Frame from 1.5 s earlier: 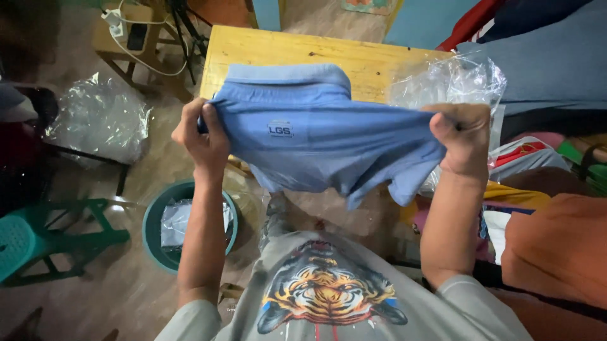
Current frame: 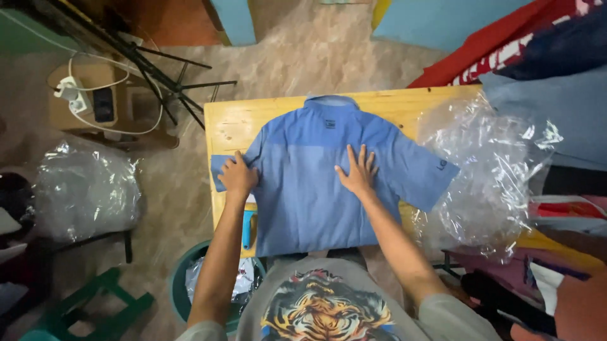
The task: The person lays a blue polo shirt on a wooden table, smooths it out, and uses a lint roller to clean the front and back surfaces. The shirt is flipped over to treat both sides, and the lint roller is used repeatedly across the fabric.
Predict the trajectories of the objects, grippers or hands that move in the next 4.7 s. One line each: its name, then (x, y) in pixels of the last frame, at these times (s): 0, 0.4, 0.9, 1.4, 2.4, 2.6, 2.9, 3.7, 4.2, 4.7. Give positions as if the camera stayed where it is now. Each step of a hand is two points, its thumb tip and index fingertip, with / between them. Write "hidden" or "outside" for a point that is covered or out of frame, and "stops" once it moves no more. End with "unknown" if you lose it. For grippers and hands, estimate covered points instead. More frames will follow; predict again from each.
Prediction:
lint roller with blue handle: (249, 216) (249, 216) (249, 216) (207, 209) (273, 136) (273, 136) (273, 136) (273, 136) (274, 145) (288, 166)
left hand: (256, 170)/(238, 152) (212, 161)/(201, 159) (229, 209)/(199, 202) (207, 232)/(200, 226) (274, 170)/(240, 160) (301, 105)/(303, 86) (313, 104)/(313, 106) (289, 100)/(284, 80) (277, 177)/(255, 161) (275, 190)/(267, 180)
right hand: (337, 167)/(349, 146) (333, 167)/(346, 144) (343, 166)/(353, 146) (379, 134)/(382, 126) (334, 100)/(335, 103) (328, 107)/(326, 107) (325, 101)/(326, 104) (347, 86)/(340, 73) (383, 158)/(397, 138) (365, 174)/(377, 153)

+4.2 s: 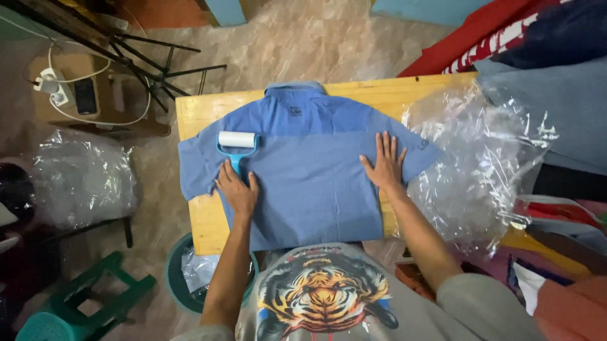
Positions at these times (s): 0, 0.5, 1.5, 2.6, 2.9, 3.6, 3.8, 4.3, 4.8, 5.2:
blue polo shirt: (303, 170) (303, 170) (304, 168) (308, 176) (308, 176) (298, 177) (307, 176) (318, 174) stops
lint roller with blue handle: (236, 149) (255, 168) (238, 107) (295, 130) (288, 133) (201, 172) (211, 182) (222, 181) (207, 172) (205, 171)
left hand: (251, 176)/(227, 160) (251, 188)/(242, 178) (246, 129)/(239, 125) (279, 130)/(272, 121) (273, 130)/(269, 125) (197, 178)/(194, 175) (207, 184)/(204, 181) (217, 177)/(214, 177) (202, 167)/(198, 165) (199, 171)/(198, 170)
right hand: (362, 156)/(378, 134) (343, 172)/(357, 150) (321, 119)/(338, 95) (314, 157)/(346, 125) (313, 158)/(347, 125) (283, 164)/(291, 137) (301, 173)/(311, 141) (277, 195)/(298, 157) (277, 200)/(300, 157) (284, 160)/(294, 116)

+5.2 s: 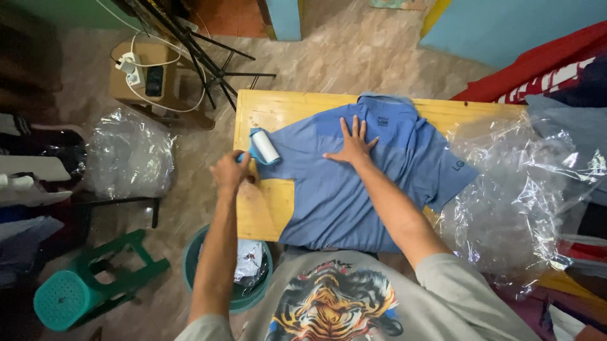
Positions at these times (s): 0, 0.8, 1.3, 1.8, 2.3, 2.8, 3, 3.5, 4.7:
lint roller with blue handle: (259, 150) (259, 137) (270, 145) (331, 119) (257, 130) (307, 136) (278, 140) (358, 115) (274, 162)
left hand: (248, 154)/(245, 154) (247, 138)/(242, 139) (259, 142)/(254, 144) (324, 117)/(318, 117) (249, 129)/(243, 132) (297, 134)/(294, 135) (269, 139)/(265, 141) (349, 113)/(345, 113) (263, 164)/(259, 166)
right hand: (326, 158)/(342, 119) (323, 167)/(351, 129) (325, 169)/(352, 129) (326, 169)/(353, 129) (326, 169)/(353, 129) (326, 169)/(352, 128) (326, 170)/(352, 128) (359, 145)/(380, 109) (304, 187)/(318, 151)

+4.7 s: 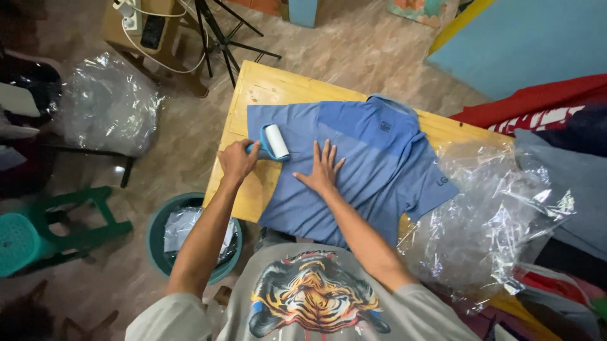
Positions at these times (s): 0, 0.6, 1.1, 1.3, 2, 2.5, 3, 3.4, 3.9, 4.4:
lint roller with blue handle: (270, 144) (278, 121) (270, 117) (281, 139) (260, 127) (261, 118) (290, 101) (285, 103) (316, 148) (276, 130)
left hand: (259, 144)/(255, 145) (264, 130)/(272, 138) (256, 127)/(260, 138) (263, 138)/(262, 148) (253, 122)/(239, 126) (252, 112)/(243, 119) (275, 104)/(277, 109) (271, 102)/(271, 109) (305, 145)/(299, 150) (263, 126)/(256, 122)
right hand: (295, 176)/(316, 142) (295, 181)/(317, 143) (294, 185)/(315, 143) (302, 165)/(329, 140) (301, 179)/(334, 147) (302, 178)/(333, 149) (313, 141)/(339, 104) (316, 132)/(344, 100) (334, 174)/(355, 152) (355, 172)/(373, 155)

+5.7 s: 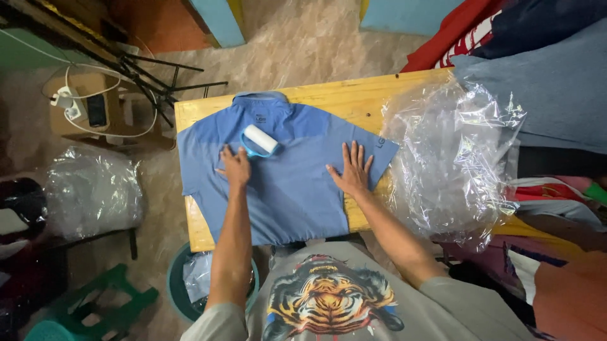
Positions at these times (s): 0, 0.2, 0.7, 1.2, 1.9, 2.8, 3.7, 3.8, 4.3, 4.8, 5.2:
lint roller with blue handle: (256, 144) (243, 139) (290, 97) (293, 106) (353, 163) (363, 155) (354, 148) (368, 154) (357, 153) (356, 160) (367, 167)
left hand: (241, 147)/(227, 144) (230, 143)/(218, 143) (277, 98)/(270, 101) (280, 106)/(279, 116) (348, 159)/(340, 157) (359, 151)/(352, 148) (356, 143)/(347, 138) (367, 150)/(360, 144) (358, 148)/(350, 143) (353, 155)/(345, 151) (363, 162)/(357, 155)
right hand: (327, 166)/(344, 143) (338, 163)/(349, 145) (345, 156)/(350, 134) (342, 164)/(355, 133) (361, 187)/(377, 151) (366, 193)/(389, 152) stops

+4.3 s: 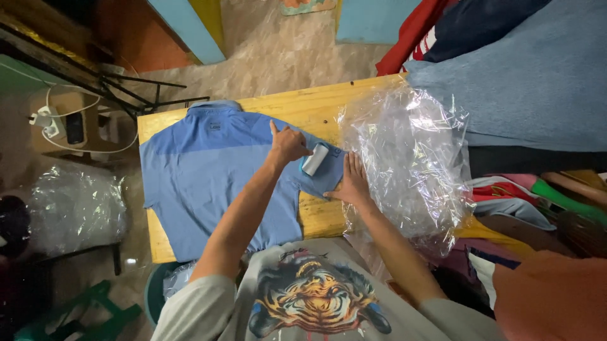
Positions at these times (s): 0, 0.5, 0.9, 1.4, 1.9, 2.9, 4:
lint roller with blue handle: (311, 158) (310, 165) (322, 172) (310, 166) (259, 150) (168, 176) (149, 151)
left hand: (311, 154)/(304, 149) (306, 161)/(299, 156) (318, 167)/(312, 161) (305, 161)/(300, 157) (250, 146)/(244, 146) (157, 176)/(151, 182) (138, 156)/(138, 160)
right hand: (323, 197)/(345, 154) (322, 197)/(346, 154) (323, 196)/(346, 154) (322, 196)/(346, 154) (323, 197)/(346, 154) (318, 195)/(341, 153) (264, 174)/(281, 133)

